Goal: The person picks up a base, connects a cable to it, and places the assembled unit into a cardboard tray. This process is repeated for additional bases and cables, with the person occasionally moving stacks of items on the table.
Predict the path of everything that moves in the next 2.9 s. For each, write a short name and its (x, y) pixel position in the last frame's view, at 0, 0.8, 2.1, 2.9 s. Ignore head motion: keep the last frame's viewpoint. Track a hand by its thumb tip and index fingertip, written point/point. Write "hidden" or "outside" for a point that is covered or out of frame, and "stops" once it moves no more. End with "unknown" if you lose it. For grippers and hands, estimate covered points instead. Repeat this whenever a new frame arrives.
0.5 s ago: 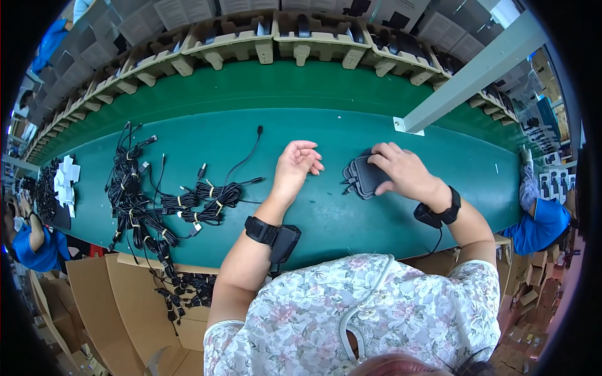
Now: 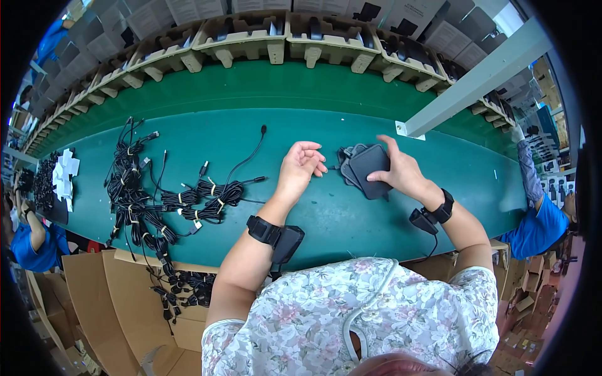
black square base: (372, 171) (365, 24) hidden hidden
coiled black cable: (209, 190) (209, 190) (209, 172) (330, 131)
left hand: (317, 156)/(318, 146) (321, 158)/(322, 148) (342, 154)/(343, 147) (311, 138)/(325, 148)
right hand: (374, 176)/(379, 147) (372, 14)/(382, 15) (230, 174)/(213, 160) (335, 114)/(326, 107)

